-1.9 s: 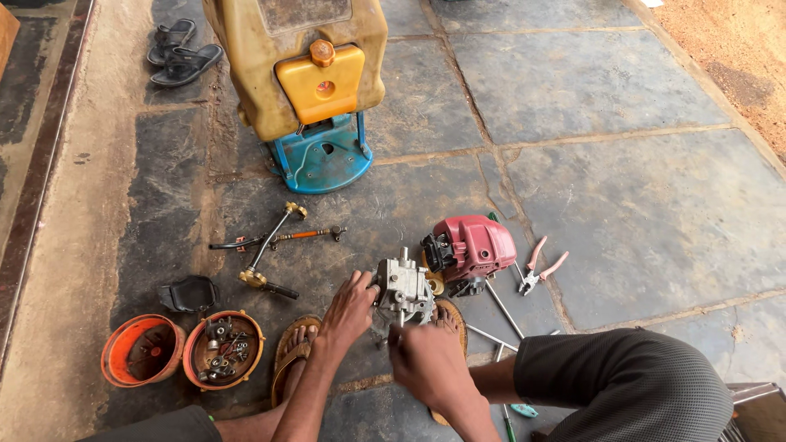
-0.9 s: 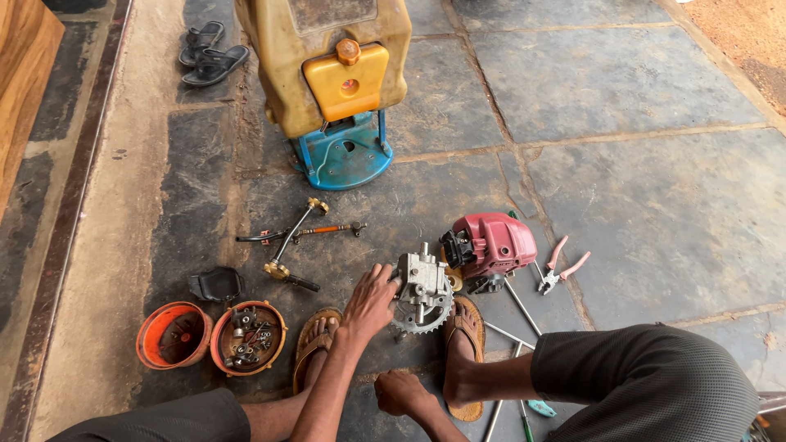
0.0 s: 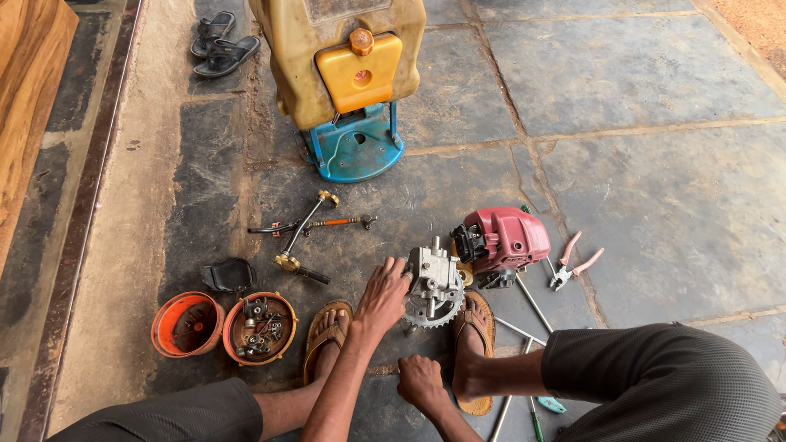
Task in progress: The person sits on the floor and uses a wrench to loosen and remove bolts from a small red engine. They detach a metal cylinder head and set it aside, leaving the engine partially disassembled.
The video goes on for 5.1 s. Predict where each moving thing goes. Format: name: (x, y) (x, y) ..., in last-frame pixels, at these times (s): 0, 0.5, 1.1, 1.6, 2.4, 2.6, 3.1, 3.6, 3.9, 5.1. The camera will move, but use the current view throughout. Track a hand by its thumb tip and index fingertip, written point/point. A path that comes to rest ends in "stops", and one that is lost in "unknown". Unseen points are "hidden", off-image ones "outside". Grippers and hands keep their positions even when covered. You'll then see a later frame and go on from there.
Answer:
left hand: (396, 294)/(400, 284) (393, 292)/(402, 280) (393, 293)/(399, 289) (395, 292)/(399, 287) (397, 293)/(403, 287) (402, 295)/(404, 283) (403, 299)/(401, 283) (395, 293)/(405, 283) (402, 299)/(402, 290) (371, 249)/(374, 248)
right hand: (408, 380)/(407, 376) (399, 376)/(395, 375) (393, 378)/(386, 370) (394, 384)/(386, 375) (395, 385)/(384, 378) (396, 385)/(384, 378) (391, 386)/(383, 377) (390, 390)/(382, 381) (389, 392)/(381, 381) (391, 399)/(383, 389)

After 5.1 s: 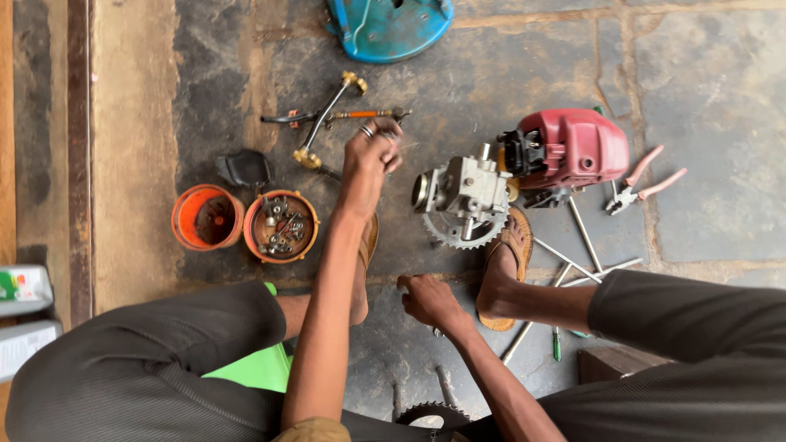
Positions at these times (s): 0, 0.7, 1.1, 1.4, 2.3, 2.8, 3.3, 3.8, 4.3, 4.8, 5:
metal cylinder head cover with round opening: (436, 189) (436, 189) (436, 189) (436, 189) (436, 189) (444, 193) (444, 187) (437, 188) (472, 207) (444, 181) (455, 193)
silver metal pump gearbox body: (478, 189) (478, 189) (478, 189) (478, 189) (478, 189) (479, 195) (479, 191) (469, 188) (500, 209) (472, 185) (482, 195)
left hand: (397, 142)/(400, 139) (361, 176)/(375, 182) (366, 181)/(386, 183) (369, 180)/(385, 176) (391, 187)/(411, 194) (433, 184)/(427, 213) (435, 183)/(428, 213) (429, 183)/(428, 217) (411, 171)/(425, 191) (450, 238)/(437, 166) (467, 246)/(464, 171)
right hand: (409, 298)/(402, 287) (431, 286)/(429, 278) (428, 288)/(427, 276) (434, 301)/(428, 286) (534, 208)/(548, 182) (511, 216)/(539, 184) (519, 213)/(543, 200) (516, 218)/(515, 184) (516, 227)/(514, 195) (525, 219)/(516, 200) (525, 224)/(512, 202)

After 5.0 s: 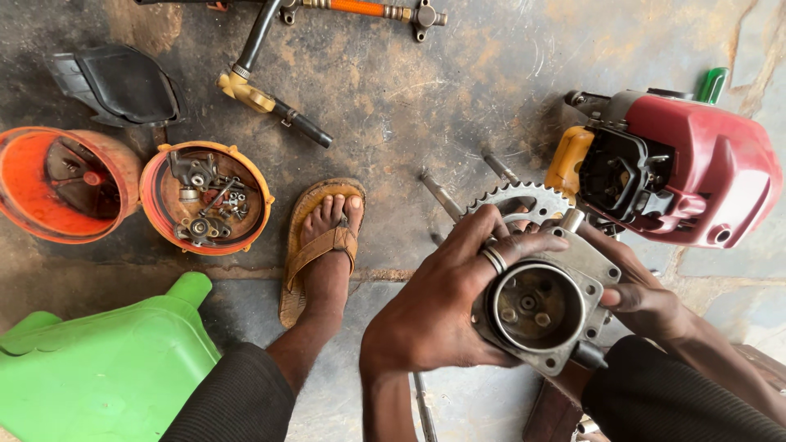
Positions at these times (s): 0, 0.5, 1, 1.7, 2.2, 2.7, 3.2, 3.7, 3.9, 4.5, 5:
metal cylinder head cover with round opening: (550, 301) (549, 301) (545, 312) (734, 441) outside hidden hidden hidden hidden outside hidden
silver metal pump gearbox body: (589, 295) (565, 245) (542, 243) (561, 265) (579, 287) stops
left hand: (533, 373)/(564, 234) (516, 351)/(546, 256) (515, 342)/(557, 271) (549, 341)/(568, 248) (559, 351)/(579, 255) (595, 420)/(623, 323) outside unknown
right hand: (605, 301)/(564, 221) (596, 297)/(561, 210) (550, 287)/(555, 228) (622, 242)/(597, 225) (591, 277)/(579, 229) (708, 377)/(683, 260) outside/(706, 345) outside/(651, 347) outside/(615, 406) outside outside/(651, 395)

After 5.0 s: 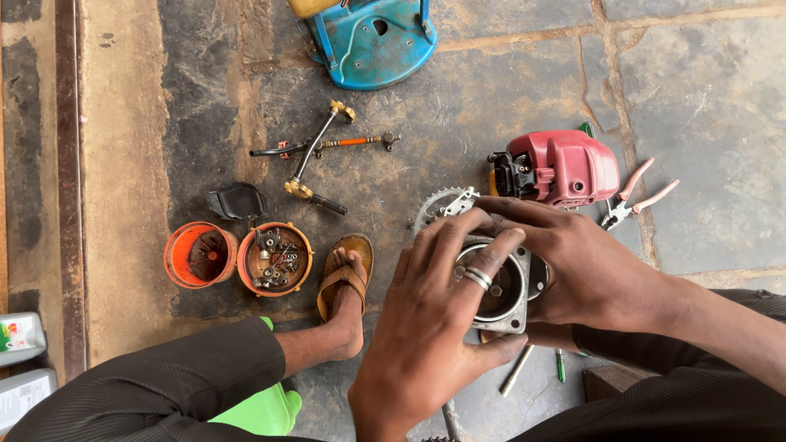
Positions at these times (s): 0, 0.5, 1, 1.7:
metal cylinder head cover with round opening: (494, 282) (495, 278) (463, 233) (354, 177)
left hand: (520, 349)/(518, 230) (479, 333)/(495, 232) (430, 273)/(451, 206) (341, 198)/(349, 164)
right hand: (527, 311)/(483, 227) (523, 314)/(474, 216) (501, 275)/(468, 180) (544, 255)/(502, 211)

